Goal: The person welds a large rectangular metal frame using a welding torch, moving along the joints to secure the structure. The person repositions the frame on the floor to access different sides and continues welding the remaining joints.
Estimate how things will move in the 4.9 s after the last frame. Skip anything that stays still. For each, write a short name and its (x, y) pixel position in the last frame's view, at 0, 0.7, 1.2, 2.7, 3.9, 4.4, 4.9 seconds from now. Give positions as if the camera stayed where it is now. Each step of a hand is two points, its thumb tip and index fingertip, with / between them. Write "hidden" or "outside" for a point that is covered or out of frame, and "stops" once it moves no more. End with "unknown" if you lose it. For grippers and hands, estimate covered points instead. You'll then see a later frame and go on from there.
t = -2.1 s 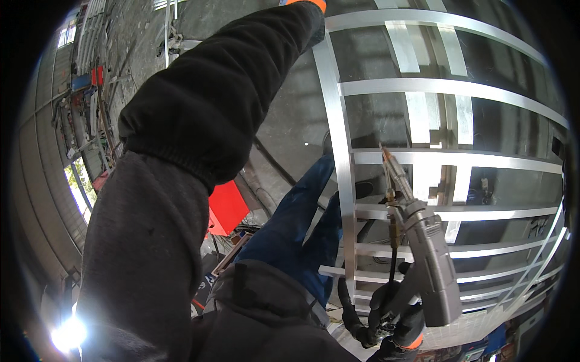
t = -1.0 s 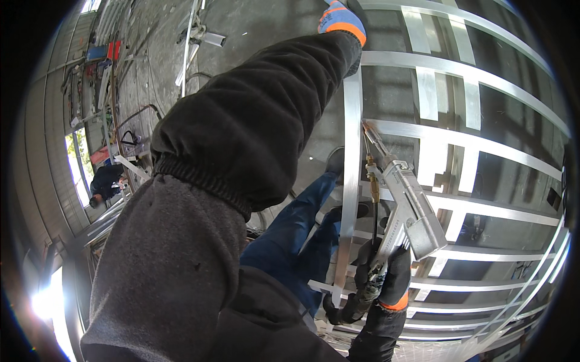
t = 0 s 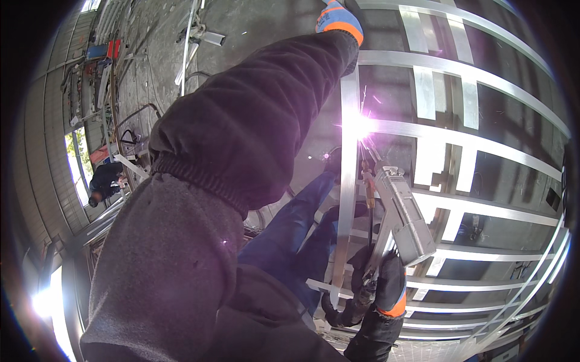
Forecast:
silver handheld laser welding torch: (400, 208) (412, 200) (410, 199) (385, 262) (403, 203) stops
left hand: (337, 10)/(322, 1) (336, 12)/(320, 1) (339, 12)/(322, 0) (347, 25)/(318, 1) (353, 18)/(326, 4) (352, 26)/(321, 4) (351, 26)/(321, 4)
right hand: (388, 252)/(365, 258) (409, 246)/(367, 253) (401, 244)/(365, 255) (365, 307)/(332, 293) (399, 247)/(357, 253) (397, 245)/(359, 251) (393, 247)/(360, 255)

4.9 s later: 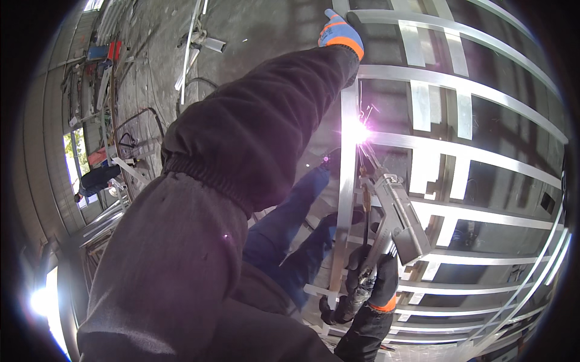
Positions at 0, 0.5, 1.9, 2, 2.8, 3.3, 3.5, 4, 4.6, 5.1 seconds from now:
silver handheld laser welding torch: (396, 213) (372, 300) (427, 141) (427, 141) (418, 156) (419, 146) (418, 148) (417, 162) (455, 169) (423, 149)
left hand: (351, 37)/(323, 15) (350, 36)/(322, 13) outside outside outside stops
right hand: (389, 252)/(358, 260) (339, 317)/(325, 300) (443, 182)/(385, 211) (441, 182)/(385, 211) (418, 198)/(391, 212) (423, 187)/(392, 201) (426, 190)/(389, 206) (422, 205)/(390, 215) (447, 223)/(407, 197) (435, 198)/(384, 211)

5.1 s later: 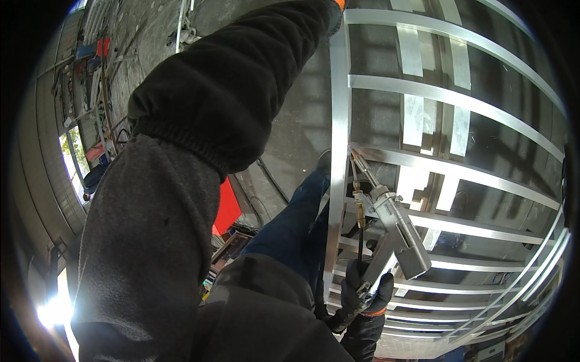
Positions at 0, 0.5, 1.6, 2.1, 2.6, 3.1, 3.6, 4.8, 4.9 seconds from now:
silver handheld laser welding torch: (397, 228) (395, 228) (394, 231) (392, 235) (399, 260) (356, 219) (340, 206) (352, 208) (355, 208)
right hand: (394, 274)/(355, 276) (391, 272)/(352, 265) (387, 273)/(356, 277) (382, 275)/(353, 277) (354, 285)/(345, 276) (321, 224)/(306, 217) (317, 208)/(308, 201) (320, 205)/(318, 199) (320, 205)/(318, 199)

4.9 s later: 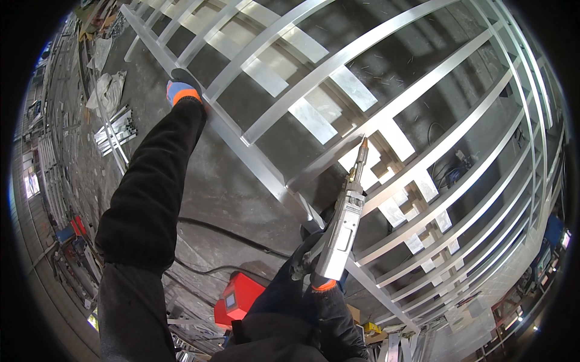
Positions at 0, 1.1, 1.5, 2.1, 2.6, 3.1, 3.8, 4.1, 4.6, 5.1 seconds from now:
silver handheld laser welding torch: (343, 224) (338, 242) (323, 242) (320, 242) (354, 255) (324, 246) (400, 252) (347, 173) (344, 144) (347, 152)
left hand: (176, 70)/(186, 79) (178, 72)/(190, 80) (178, 70)/(189, 80) (180, 73)/(189, 81) (175, 69)/(184, 78) (170, 70)/(175, 80) (189, 78)/(191, 80) (200, 81)/(194, 84) stops
right hand: (313, 246)/(308, 243) (321, 253)/(305, 250) (307, 255)/(296, 256) (301, 253)/(292, 251) (315, 258)/(302, 256) (295, 257)/(284, 257) (363, 293)/(346, 300) (379, 227)/(355, 258) (379, 186)/(359, 230) (365, 213)/(360, 234)

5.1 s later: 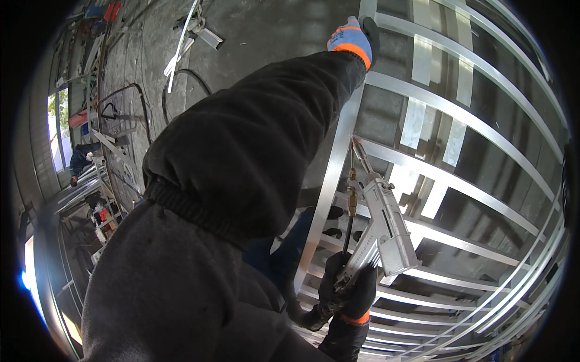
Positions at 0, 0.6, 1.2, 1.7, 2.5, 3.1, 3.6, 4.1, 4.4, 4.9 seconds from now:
silver handheld laser welding torch: (387, 222) (384, 222) (379, 228) (390, 237) (387, 219) (383, 219) (382, 226) (386, 250) (420, 260) (439, 184)
left hand: (360, 38)/(350, 30) (358, 44)/(351, 29) (355, 43)/(349, 28) (353, 21)/(350, 29) (357, 16)/(359, 31) (353, 26)/(350, 29) (363, 21)/(352, 30) (369, 19)/(355, 28) (350, 15)/(353, 26) (346, 32)/(352, 40)
right hand: (358, 269)/(335, 265) (354, 273)/(340, 265) (355, 274)/(337, 271) (375, 278)/(340, 269) (368, 264)/(344, 254) (364, 264)/(345, 252) (373, 268)/(336, 269) (362, 285)/(340, 270) (390, 295)/(367, 266) (434, 240)/(404, 205)

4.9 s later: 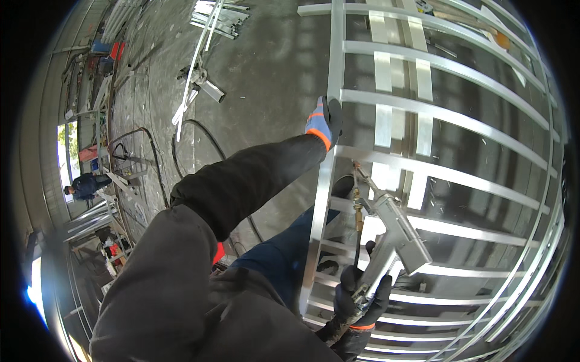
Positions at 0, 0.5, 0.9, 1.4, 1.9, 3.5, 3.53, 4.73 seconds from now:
silver handheld laser welding torch: (397, 230) (388, 212) (387, 214) (383, 213) (381, 218) (379, 221) (379, 221) (392, 236)
left hand: (325, 100)/(331, 104) (331, 24)/(324, 20) (333, 18)/(323, 15) (330, 10)/(322, 11) (332, 6)/(324, 12) (335, 2)/(327, 15) stops
right hand: (391, 274)/(370, 248) (388, 258)/(357, 241) (388, 258)/(355, 248) (386, 252)/(360, 234) (384, 252)/(358, 240) (377, 260)/(344, 266) (380, 260)/(345, 268) (389, 271)/(364, 258)

